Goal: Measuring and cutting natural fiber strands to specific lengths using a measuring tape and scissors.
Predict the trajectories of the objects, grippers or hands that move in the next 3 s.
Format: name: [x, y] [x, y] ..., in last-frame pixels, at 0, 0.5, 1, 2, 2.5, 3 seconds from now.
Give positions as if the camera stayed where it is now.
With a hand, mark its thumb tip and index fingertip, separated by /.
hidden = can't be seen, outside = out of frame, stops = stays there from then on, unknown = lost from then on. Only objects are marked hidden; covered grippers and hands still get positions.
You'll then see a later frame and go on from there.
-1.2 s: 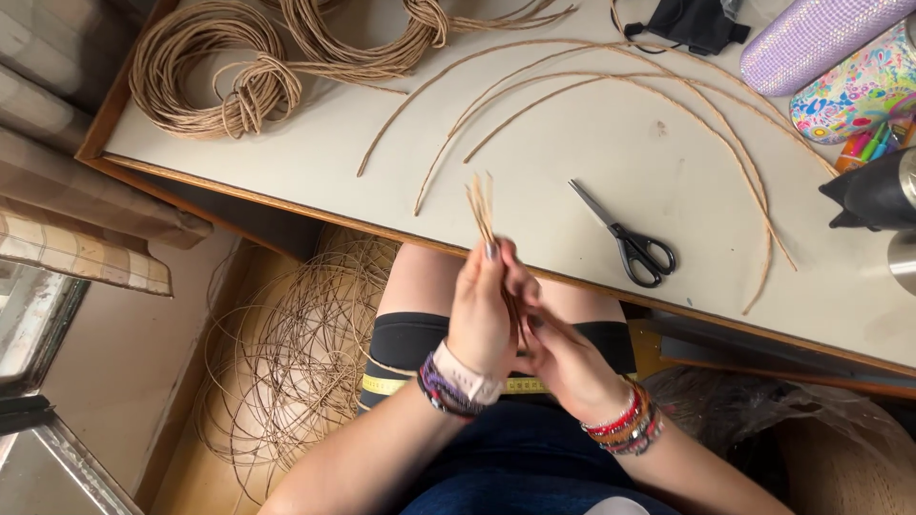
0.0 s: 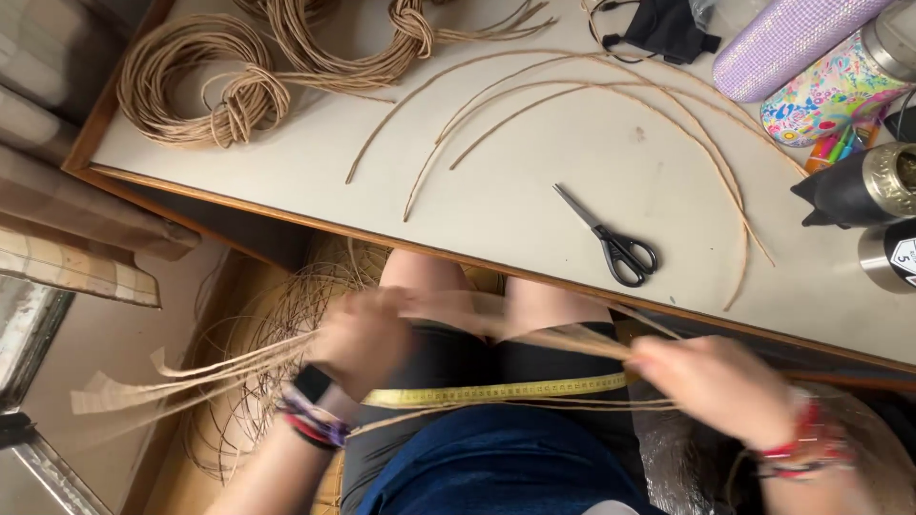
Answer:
bundle of tan fiber strands: [494, 323] [494, 314] [497, 313] [518, 355] [491, 328] [475, 334]
yellow measuring tape: [494, 391] [494, 391] [494, 391] [494, 391] [489, 338] [457, 321]
left hand: [405, 322]/[409, 311] [386, 316]/[384, 322] [385, 326]/[392, 327] [481, 360]/[480, 375] [471, 352]/[455, 303] [441, 347]/[426, 340]
right hand: [636, 371]/[646, 375] [659, 363]/[676, 372] [658, 363]/[677, 373] [617, 371]/[636, 381] [595, 343]/[613, 358] [598, 331]/[622, 341]

